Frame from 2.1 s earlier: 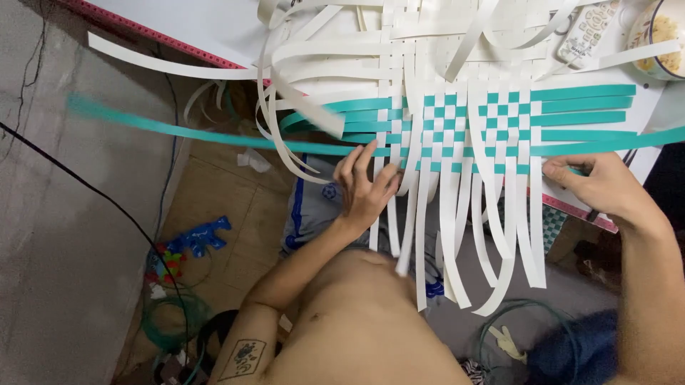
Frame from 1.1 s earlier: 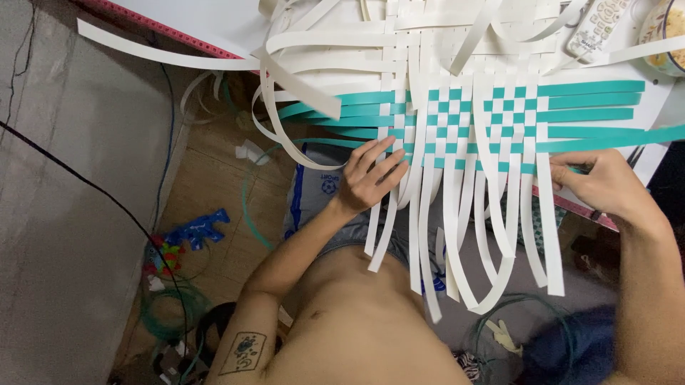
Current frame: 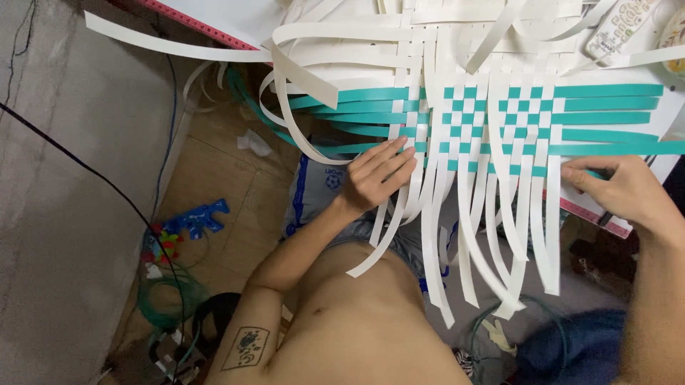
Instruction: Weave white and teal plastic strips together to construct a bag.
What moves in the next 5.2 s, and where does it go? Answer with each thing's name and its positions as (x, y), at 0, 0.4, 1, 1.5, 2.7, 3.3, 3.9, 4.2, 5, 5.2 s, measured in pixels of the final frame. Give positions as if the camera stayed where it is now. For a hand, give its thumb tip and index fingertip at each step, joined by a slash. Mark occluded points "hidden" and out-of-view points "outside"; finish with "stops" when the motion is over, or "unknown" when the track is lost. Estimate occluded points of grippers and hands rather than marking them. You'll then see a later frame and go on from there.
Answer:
teal plastic strip: (473, 167) (472, 168) (471, 171) (469, 176) (486, 174) (483, 172) (482, 167) (469, 171) (495, 187) (498, 186)
white and teal woven panel: (471, 96) (469, 97) (467, 100) (465, 104) (475, 98) (473, 95) (475, 90) (477, 97) (500, 101) (501, 101)
left hand: (414, 164)/(417, 161) (416, 164)/(410, 164) (388, 166)/(392, 164) (382, 169)/(386, 165) (385, 169)/(383, 166) (373, 164)/(372, 167) (390, 166)/(365, 194) (388, 169)/(365, 197) (299, 174)/(321, 181) (274, 174)/(283, 193)
right hand: (564, 171)/(561, 173) (561, 169)/(560, 173) (555, 172)/(557, 187) (571, 191)/(571, 184) (558, 185)/(564, 176) (586, 182)/(593, 188) (559, 163)/(567, 174) (604, 198)/(592, 200) (500, 189)/(518, 148) (499, 189)/(519, 148)

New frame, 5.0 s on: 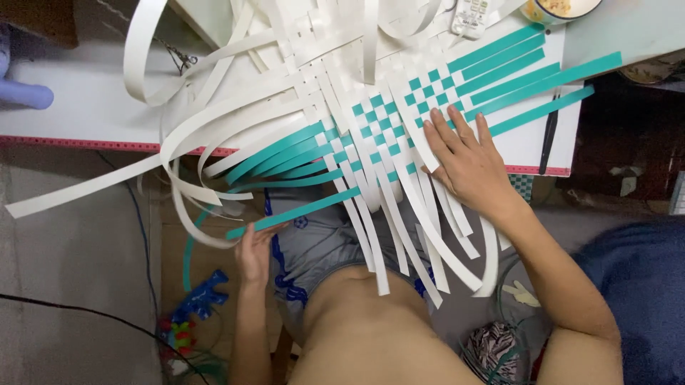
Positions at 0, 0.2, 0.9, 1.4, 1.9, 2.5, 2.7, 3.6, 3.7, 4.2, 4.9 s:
teal plastic strip: (411, 169) (412, 169) (392, 175) (399, 161) stops
white and teal woven panel: (380, 94) (381, 93) (380, 95) (379, 95) (388, 81) stops
left hand: (252, 225)/(275, 223) (231, 235)/(247, 248) (135, 277)/(150, 279) (192, 266)/(215, 263) (354, 269)/(372, 257) (428, 219)/(427, 201) (424, 221)/(430, 206) (413, 250)/(412, 229) (413, 244)/(411, 226) (412, 240)/(411, 223) (412, 240)/(412, 229)
right hand: (425, 165)/(422, 123) (424, 165)/(423, 123) (427, 165)/(425, 123) (431, 166)/(425, 124) (502, 231)/(523, 152) (462, 239)/(457, 165) (465, 244)/(457, 168) (450, 255)/(433, 181) (448, 252)/(433, 176) stops

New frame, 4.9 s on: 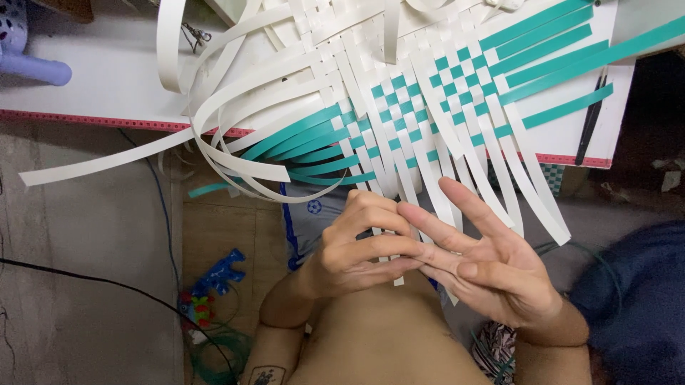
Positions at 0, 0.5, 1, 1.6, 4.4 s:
left hand: (422, 258)/(422, 247) (418, 256)/(422, 245) (413, 262)/(418, 242) (404, 272)/(412, 255) (299, 189)/(349, 155)
right hand: (461, 271)/(445, 184) (458, 276)/(443, 195) (440, 280)/(412, 282) (425, 290)/(400, 292) (535, 19)/outside

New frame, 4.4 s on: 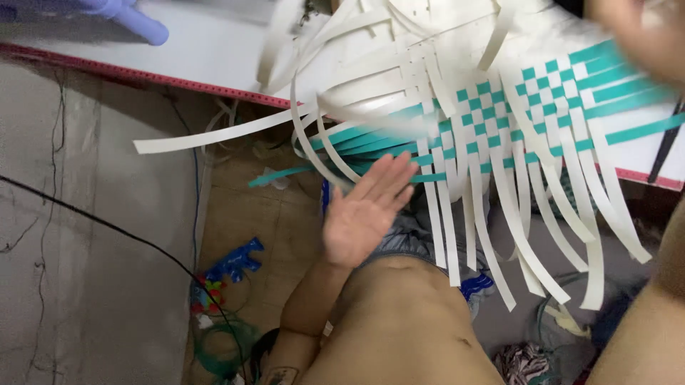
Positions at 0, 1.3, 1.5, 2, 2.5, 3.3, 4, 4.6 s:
black drawstring pouch: hidden (437, 200) (449, 206) (452, 214) (454, 222) (446, 217) (447, 229) (446, 231)
left hand: (336, 188)/(387, 160) (439, 220)/(444, 188) (436, 222)/(440, 186) (437, 231)/(443, 198) (439, 239)/(447, 206) (429, 227)/(447, 244) (422, 243)/(432, 253) (416, 251)/(424, 254)
right hand: (588, 49)/(595, 20) (449, 271)/(449, 214) (586, 238)/(595, 170) (554, 244)/(565, 199) (531, 252)/(537, 194) (524, 247)/(525, 202) (476, 275)/(498, 200) (538, 277)/(558, 189)

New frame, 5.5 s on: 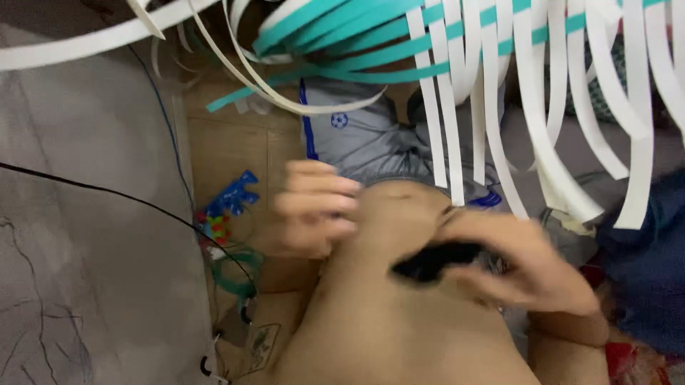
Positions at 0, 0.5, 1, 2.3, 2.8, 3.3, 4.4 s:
black drawstring pouch: (433, 261) (372, 272) (420, 189) (459, 174) (389, 203) (189, 78) outside
left hand: (337, 231)/(345, 224) (220, 181)/(229, 192) (193, 190)/(202, 200) (334, 221)/(335, 211) (370, 218)/(364, 194) (192, 126)/(176, 159) (409, 95)/(418, 70)
right hand: (444, 276)/(434, 237) (377, 237)/(352, 242) (431, 209)/(407, 200) (470, 143)/(438, 150) (385, 201)/(378, 178) (465, 169)/(464, 123) (639, 38)/(645, 8)

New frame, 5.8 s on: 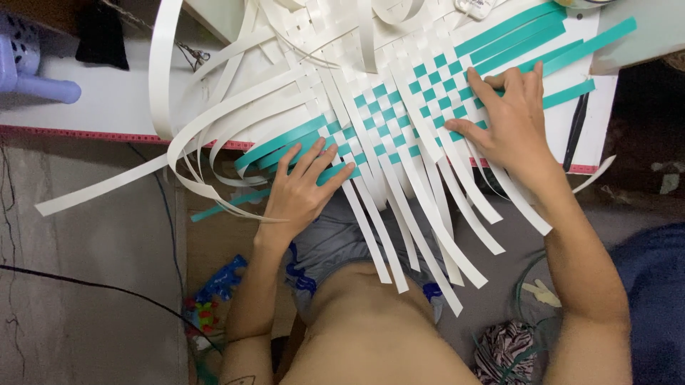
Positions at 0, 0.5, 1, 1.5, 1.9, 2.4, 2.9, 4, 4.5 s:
left hand: (331, 171)/(353, 165) (336, 175)/(353, 165) (326, 173)/(355, 169) (324, 168)/(354, 165) (329, 165)/(358, 166) (336, 174)/(353, 159) (372, 137)/(375, 117) (361, 140)/(381, 137) (361, 137)/(377, 134)

